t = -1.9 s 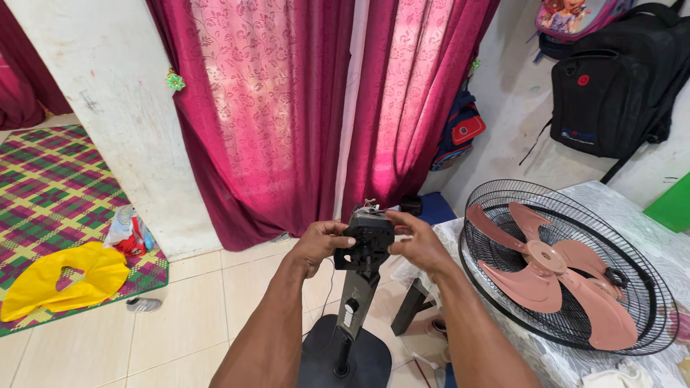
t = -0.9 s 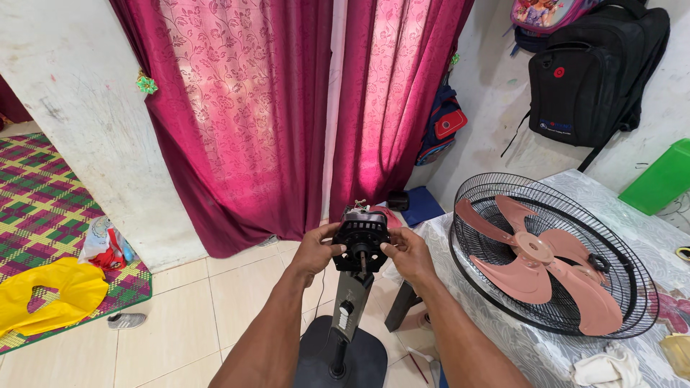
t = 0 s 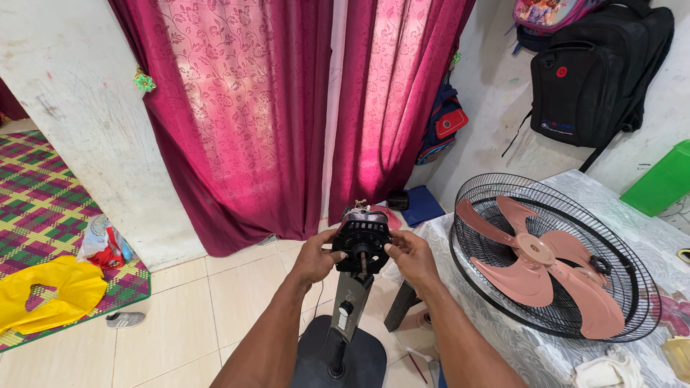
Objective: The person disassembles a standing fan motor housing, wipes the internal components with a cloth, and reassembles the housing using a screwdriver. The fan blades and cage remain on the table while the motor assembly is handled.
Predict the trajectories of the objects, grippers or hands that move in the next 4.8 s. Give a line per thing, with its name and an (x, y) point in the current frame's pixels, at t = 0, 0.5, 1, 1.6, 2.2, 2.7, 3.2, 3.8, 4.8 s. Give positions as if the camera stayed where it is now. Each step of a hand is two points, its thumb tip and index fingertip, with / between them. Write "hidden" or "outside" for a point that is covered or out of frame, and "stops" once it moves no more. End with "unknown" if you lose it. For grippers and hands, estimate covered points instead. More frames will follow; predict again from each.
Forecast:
left hand: (344, 257)/(344, 232) (344, 260)/(339, 245) (346, 269)/(345, 264) (345, 268)/(345, 264) (345, 268)/(345, 266) (342, 263)/(340, 258) (337, 238)/(344, 223) (337, 250)/(330, 229) (341, 253)/(346, 239)
right hand: (386, 248)/(387, 234) (388, 250)/(387, 242) (386, 247)/(387, 233) (387, 250)/(387, 242) (386, 248)/(386, 237) (387, 247)/(390, 230) (380, 260)/(396, 232) (374, 273)/(375, 270) (374, 270)/(372, 270)

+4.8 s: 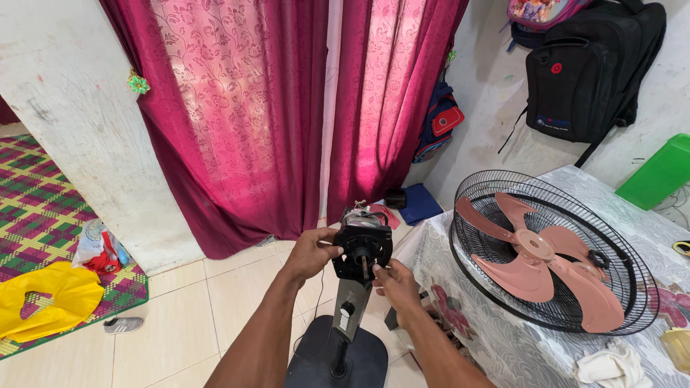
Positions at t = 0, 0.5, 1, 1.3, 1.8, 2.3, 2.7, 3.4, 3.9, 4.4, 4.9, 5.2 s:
black plastic motor cover: (362, 253) (363, 248) (360, 249) (360, 247) (359, 246) (359, 248) (360, 274) (357, 273) (358, 286) (357, 271) (359, 260) (360, 248)
left hand: (341, 250)/(345, 236) (338, 260)/(332, 248) (344, 253)/(338, 254) (342, 262)/(342, 263) (344, 249)/(339, 228) (342, 251)/(343, 239) (338, 282)/(340, 271) (336, 281)/(333, 271) (333, 292)/(332, 282) (338, 270)/(335, 262) (340, 264)/(343, 258) (341, 247)/(337, 237)
right hand: (374, 267)/(372, 267) (385, 250)/(386, 237) (378, 235)/(382, 208) (384, 252)/(395, 230) (377, 244)/(380, 224) (385, 249)/(383, 233) (391, 280)/(388, 268) (386, 280)/(383, 267) (390, 293)/(389, 280) (384, 268)/(380, 254) (385, 257)/(380, 241) (384, 245)/(384, 229)

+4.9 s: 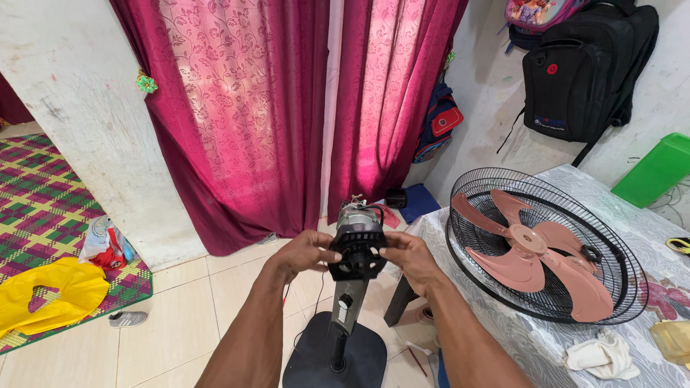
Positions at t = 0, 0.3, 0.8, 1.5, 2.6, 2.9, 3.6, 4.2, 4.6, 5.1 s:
black plastic motor cover: (357, 254) (359, 243) (358, 240) (358, 235) (360, 240) (362, 250) stops
left hand: (338, 258)/(342, 252) (340, 242)/(336, 233) (341, 239)/(338, 228) (341, 234)/(338, 222) (340, 242)/(334, 223) (361, 209)/(341, 191) (492, 258)/(479, 234) (585, 311)/(569, 279) (613, 327)/(593, 294) (608, 326)/(588, 292)
right hand: (383, 252)/(378, 237) (382, 241)/(382, 225) (382, 238)/(382, 220) (381, 236)/(382, 223) (393, 238)/(392, 230) (399, 227)/(394, 230) (496, 277)/(495, 276) (581, 313)/(580, 312) (620, 358)/(628, 357) outside

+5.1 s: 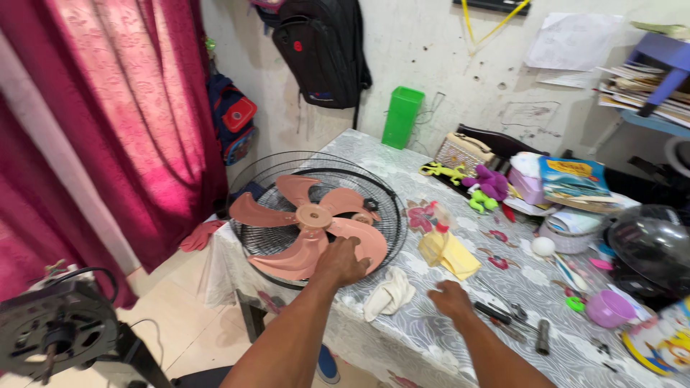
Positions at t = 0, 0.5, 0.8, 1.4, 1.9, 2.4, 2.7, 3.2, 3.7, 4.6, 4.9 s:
small screwdriver: (509, 330) (509, 330) (509, 330) (504, 331) (495, 336) (476, 337) (470, 334) (471, 334) (480, 329) (496, 319) (508, 325)
left hand: (369, 262)/(356, 239) (363, 263)/(351, 241) (363, 264)/(351, 243) (366, 264)/(353, 244) (366, 267)/(354, 245) (353, 272)/(338, 246) (287, 247)/(234, 251) (248, 256)/(215, 252) (284, 234)/(269, 225) (453, 286)/(434, 264) (465, 288)/(446, 266)
right hand: (428, 294)/(438, 287) (434, 303)/(444, 297) (451, 311)/(460, 300) (491, 332)/(494, 325) (489, 331)/(487, 331) (473, 334)/(471, 328) (470, 337)/(469, 328) (466, 341)/(466, 335) (468, 333)/(464, 327) (494, 330)/(489, 324) (507, 335)/(500, 330)

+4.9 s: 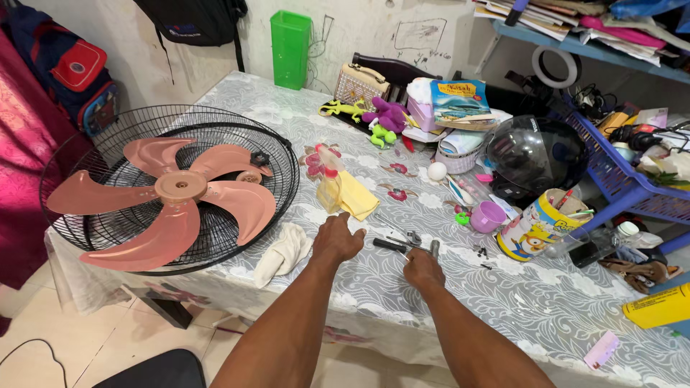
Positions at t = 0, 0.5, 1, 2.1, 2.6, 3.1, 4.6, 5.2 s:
small screwdriver: (410, 258) (472, 264) hidden hidden (476, 278) hidden hidden hidden
bunch of small dark screws: (481, 252) (481, 252) (481, 252) (477, 244) hidden hidden (368, 268) (368, 268)
single dark screw: (486, 266) (486, 266) (486, 266) (486, 266) (486, 266) (486, 266) (424, 274) hidden
left hand: (363, 234)/(345, 215) (358, 227)/(340, 211) (362, 229)/(344, 211) (358, 231)/(343, 210) (389, 232)/(375, 211) (397, 235)/(385, 213) (370, 245)/(359, 225) (365, 244)/(352, 223)
right hand: (413, 265)/(409, 262) (444, 260)/(453, 262) (470, 274)/(475, 266) (466, 248)/(475, 241) (452, 273)/(458, 272) (418, 285)/(423, 282) (419, 280)/(422, 279) (371, 265)/(378, 263)

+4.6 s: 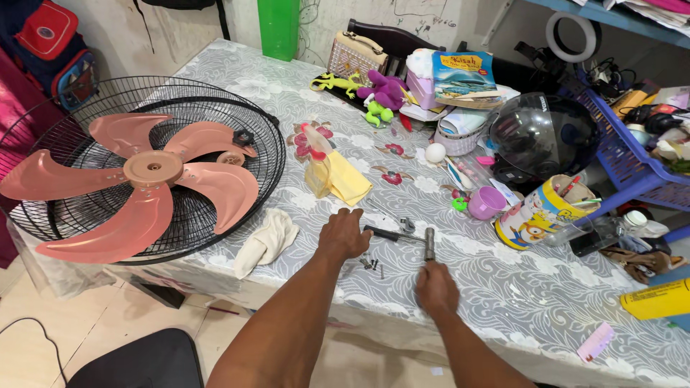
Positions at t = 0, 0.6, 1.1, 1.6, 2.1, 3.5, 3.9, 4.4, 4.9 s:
small screwdriver: hidden hidden hidden (364, 253) (368, 251) (238, 229) (156, 275) (24, 351) outside
single dark screw: (426, 269) hidden hidden hidden hidden hidden hidden hidden outside
left hand: (370, 234)/(359, 213) (363, 234)/(351, 211) (354, 237)/(341, 214) (346, 248)/(335, 223) (342, 248)/(332, 224) (219, 232)/(224, 244) (101, 294)/(113, 295) outside outside
right hand: (423, 271)/(425, 269) (372, 254)/(379, 252) (367, 240)/(366, 241) (359, 264)/(356, 249) (359, 260)/(359, 250) (227, 244)/(226, 245) (97, 304)/(98, 300) (12, 377)/(20, 357) outside

